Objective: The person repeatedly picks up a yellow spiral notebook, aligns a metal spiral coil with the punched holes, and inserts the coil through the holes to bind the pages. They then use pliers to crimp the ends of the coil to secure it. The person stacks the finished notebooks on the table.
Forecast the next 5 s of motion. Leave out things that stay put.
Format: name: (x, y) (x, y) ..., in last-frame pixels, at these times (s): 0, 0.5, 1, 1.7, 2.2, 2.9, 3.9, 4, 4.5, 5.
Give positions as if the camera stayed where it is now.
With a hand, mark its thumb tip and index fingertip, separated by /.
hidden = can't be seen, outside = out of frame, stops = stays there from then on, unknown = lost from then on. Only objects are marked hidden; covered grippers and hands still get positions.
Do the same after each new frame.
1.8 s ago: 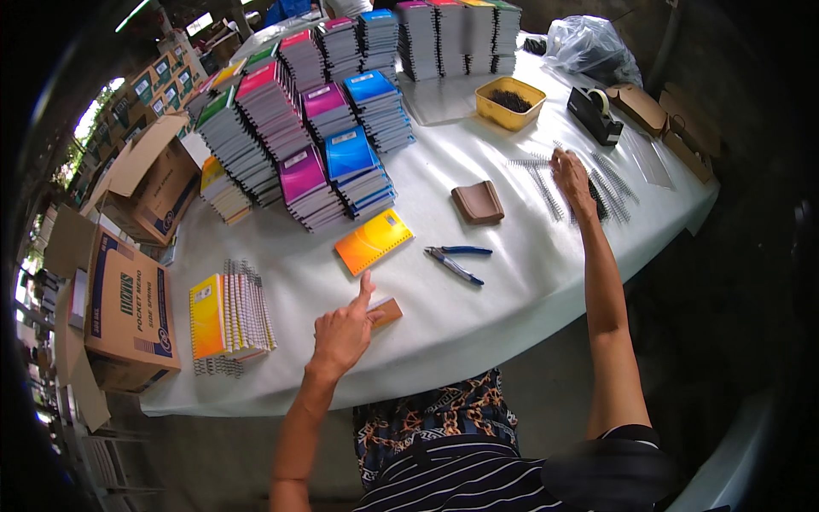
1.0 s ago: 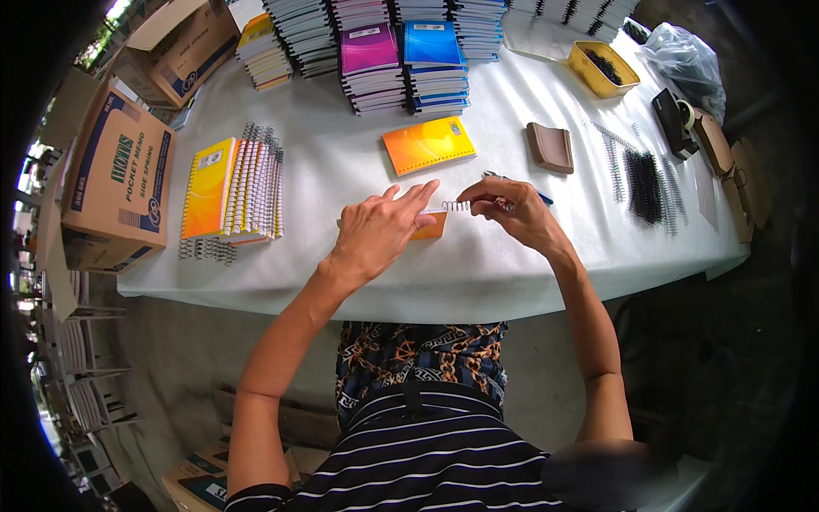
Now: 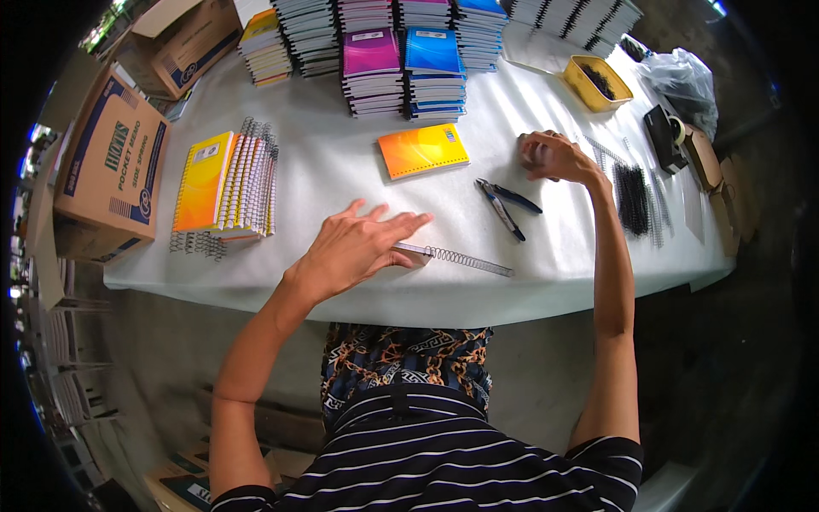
yellow-orange pocket notebook: (390, 251) (395, 245) (391, 239) (387, 234) (390, 233) (418, 176) (419, 152) (421, 150) (324, 119) (209, 173)
metal spiral coil: (466, 260) (471, 253) (457, 238) (424, 233) (402, 229) (436, 183) (431, 152) (432, 151) (348, 122) (229, 174)
brown curved pad: (540, 155) (455, 223) (455, 216) (416, 213) (398, 205) (544, 163) stops
blue-handled pliers: (505, 205) (505, 205) (505, 205) (505, 205) (505, 205) (507, 194) (438, 205) (440, 203) (465, 181) (510, 192)
left hand: (406, 259)/(429, 214) (398, 250)/(406, 197) (395, 245)/(395, 187) (382, 231)/(345, 158) (379, 233)/(359, 173) (420, 205)/(431, 159) (415, 183)/(410, 138) (414, 184)/(410, 137) (325, 160)/(319, 103) (238, 232)/(218, 172)
right hand: (531, 181)/(520, 151) (460, 222)/(434, 217) (458, 215)/(421, 211) (416, 202)/(394, 203) (391, 208)/(383, 200) (511, 206)/(509, 180) (431, 220)/(436, 192) (432, 217)/(437, 190) (463, 188)/(455, 173) (476, 147)/(486, 145)

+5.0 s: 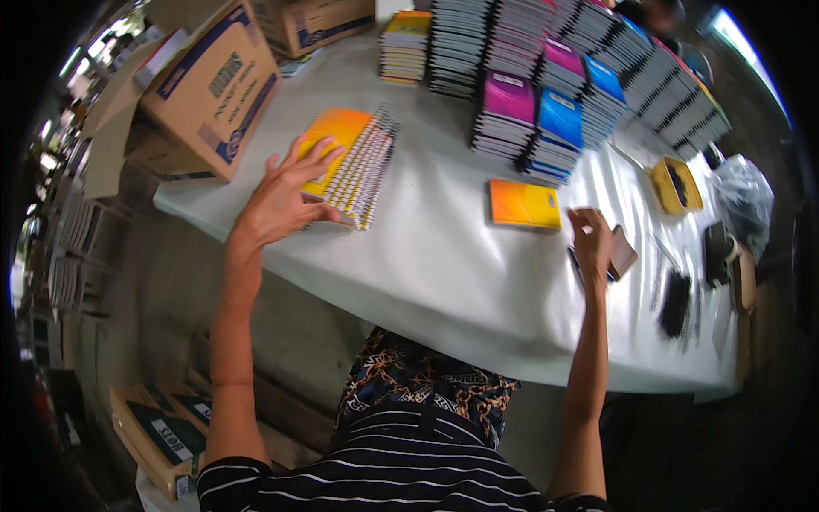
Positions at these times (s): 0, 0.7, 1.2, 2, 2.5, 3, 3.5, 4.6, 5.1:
yellow-orange pocket notebook: (525, 205) (530, 222) (503, 253) (480, 259) (490, 264) (482, 270) (488, 271) (489, 272) (474, 273)
metal spiral coil: hidden hidden hidden hidden (663, 248) (663, 249) (559, 280) (543, 280) (546, 299)
left hand: (341, 215)/(340, 149) (525, 232)/(526, 171) (483, 254)/(476, 186) (481, 257)/(469, 183) (514, 277)/(534, 247) (503, 279)/(528, 250) (509, 276)/(533, 246) (509, 278)/(536, 244) (501, 297)/(524, 279)
right hand: (567, 218)/(575, 219) (548, 202)/(555, 193) (520, 267)/(525, 257) (494, 274)/(508, 265) (640, 250)/(649, 244) (659, 257)/(659, 251) (541, 280)/(547, 270) (540, 287)/(546, 275) (582, 267)/(587, 254)

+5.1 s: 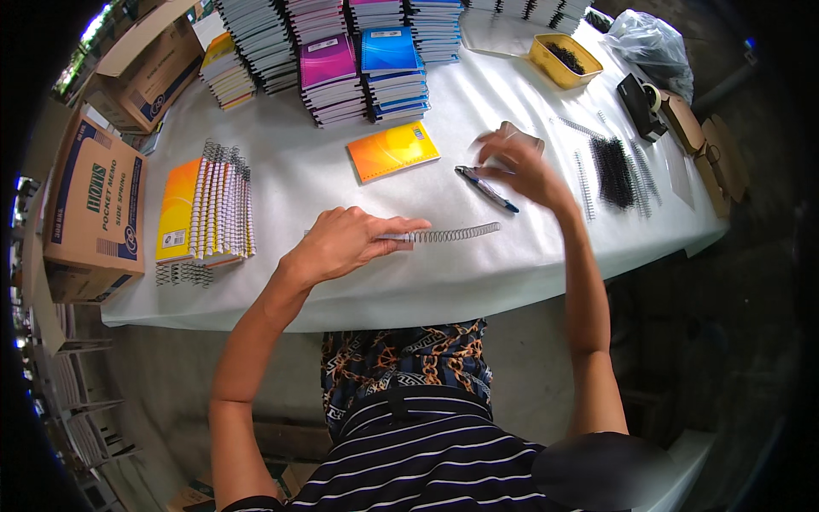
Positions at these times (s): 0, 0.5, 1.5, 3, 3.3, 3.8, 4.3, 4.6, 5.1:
yellow-orange pocket notebook: (377, 241) (378, 244) (367, 238) (373, 225) (372, 221) (371, 215) (378, 216) (381, 218) (359, 189)
metal spiral coil: (454, 233) (442, 220) (435, 226) (431, 226) (430, 218) (404, 210) (393, 206) (382, 209) (357, 177)
brown curved pad: (521, 143) (429, 203) (434, 199) (413, 198) (401, 200) (395, 190) (380, 186) (376, 183) (508, 137)
left hand: (404, 252)/(423, 223) (384, 243)/(392, 191) (365, 245)/(380, 191) (389, 237)/(379, 177) (374, 231)/(367, 173) (364, 215)/(319, 153) (361, 212)/(316, 156) (359, 214)/(326, 161) (352, 201)/(350, 166)
right hand: (486, 182)/(484, 167) (449, 208)/(426, 203) (444, 195)/(429, 193) (426, 200)/(403, 194) (419, 200)/(398, 196) (404, 190)/(389, 188) (389, 187)/(374, 184) (386, 181)/(375, 174) (490, 188)/(488, 164)

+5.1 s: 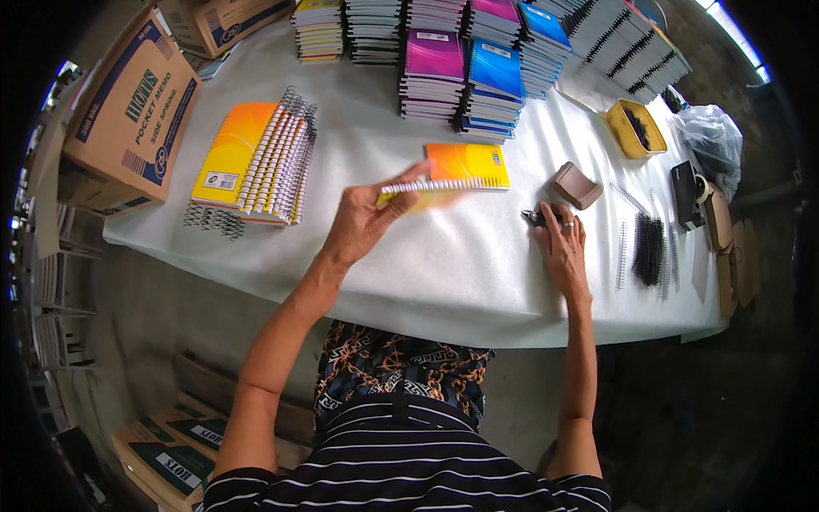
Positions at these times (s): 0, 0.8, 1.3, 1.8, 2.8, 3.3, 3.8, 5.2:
yellow-orange pocket notebook: (429, 196) (448, 183) (447, 177) (244, 110) (227, 158) stops
yellow-orange pocket notebook: (468, 164) (468, 164) (468, 164) (468, 164) (468, 164) (459, 165) (464, 188) (430, 236)
metal spiral coil: (438, 186) (456, 186) (455, 181) (255, 113) (197, 167) (197, 167) (197, 167) hidden
blue-handled pliers: (537, 219) (466, 242) (458, 235) (526, 203) (559, 233) stops
left hand: (421, 206)/(427, 170) (443, 215)/(446, 173) (433, 213)/(442, 167) (279, 155)/(255, 95) (215, 142)/(204, 106) (380, 221)/(395, 154) (393, 244)/(365, 188) (447, 243)/(476, 201)
right hand: (538, 229)/(544, 206) (455, 250)/(468, 226) (447, 242)/(452, 231) (523, 205)/(525, 201) (439, 139)/(442, 111) (463, 180)/(456, 142) (459, 195)/(472, 166) (549, 231)/(555, 218)

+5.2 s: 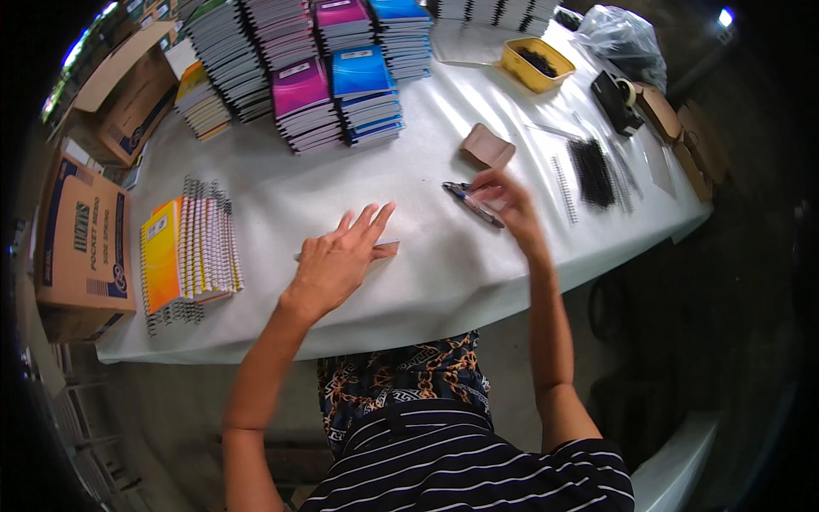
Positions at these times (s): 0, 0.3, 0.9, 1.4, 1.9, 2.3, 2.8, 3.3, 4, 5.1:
yellow-orange pocket notebook: (365, 251) (379, 254) (381, 254) (380, 252) (366, 264) (371, 262) (369, 251) (374, 246) (382, 251) (366, 241)
metal spiral coil: (564, 188) (574, 189) (438, 235) (423, 233) (446, 266) (426, 256) (419, 253) (404, 232) (380, 248) (364, 236)
brown curved pad: (488, 146) (488, 146) (488, 146) (488, 146) (490, 148) (410, 239) (401, 225) (394, 212) (383, 231) (484, 151)
blue-handled pliers: (471, 200) (471, 200) (471, 200) (471, 200) (471, 200) (471, 200) (471, 200) (471, 200) (471, 200) (482, 227)
left hand: (382, 251)/(394, 203) (385, 254)/(403, 209) (394, 252)/(400, 208) (394, 250)/(398, 208) (382, 267)/(398, 219) (371, 266)/(377, 223) (363, 254)/(368, 210) (356, 245)/(326, 179) (361, 255)/(329, 201) (361, 261)/(353, 222)
right hand: (481, 202)/(484, 187) (569, 174)/(573, 167) (426, 242)/(419, 237) (424, 232)/(421, 229) (478, 173)/(478, 148) (444, 237)/(404, 226) (418, 229)/(393, 220) (415, 209)/(378, 214) (389, 228)/(365, 222) (468, 232)/(463, 205)

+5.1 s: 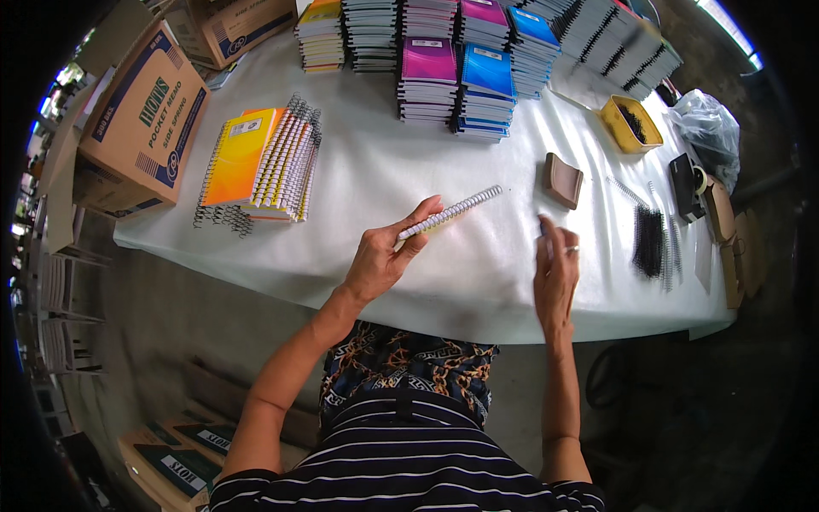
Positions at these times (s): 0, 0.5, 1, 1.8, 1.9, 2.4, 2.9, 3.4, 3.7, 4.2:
yellow-orange pocket notebook: (438, 221) (438, 237) (223, 167) (224, 147) (226, 150) (239, 148) (256, 149) (319, 181) (324, 180) (318, 172)
metal spiral coil: (450, 212) (449, 225) (261, 161) (255, 145) (258, 144) (275, 135) (287, 141) (346, 200) (347, 200) (340, 188)
blue-handled pliers: (546, 246) (458, 271) (513, 205) (532, 222) stops
stack of yellow spiral notebooks: (262, 164) (262, 164) (262, 164) (259, 176) (261, 179) (263, 169) (271, 168) (327, 198) (334, 198) (338, 191)
left hand: (433, 236)/(433, 199) (430, 240)/(440, 199) (325, 168)/(311, 109) (228, 102)/(268, 117) (236, 103)/(270, 117) (305, 87)/(303, 104) (245, 142)/(267, 155) (313, 159)/(325, 174) (333, 116)/(355, 158) (334, 79)/(345, 106)
right hand: (530, 247)/(534, 221) (452, 292)/(451, 258) (516, 205)/(510, 195) (261, 157)/(264, 108) (255, 166)/(260, 114) (236, 220)/(243, 213) (319, 150)/(316, 144) (355, 217)/(390, 211) (362, 271)/(396, 206) (405, 216)/(427, 170)

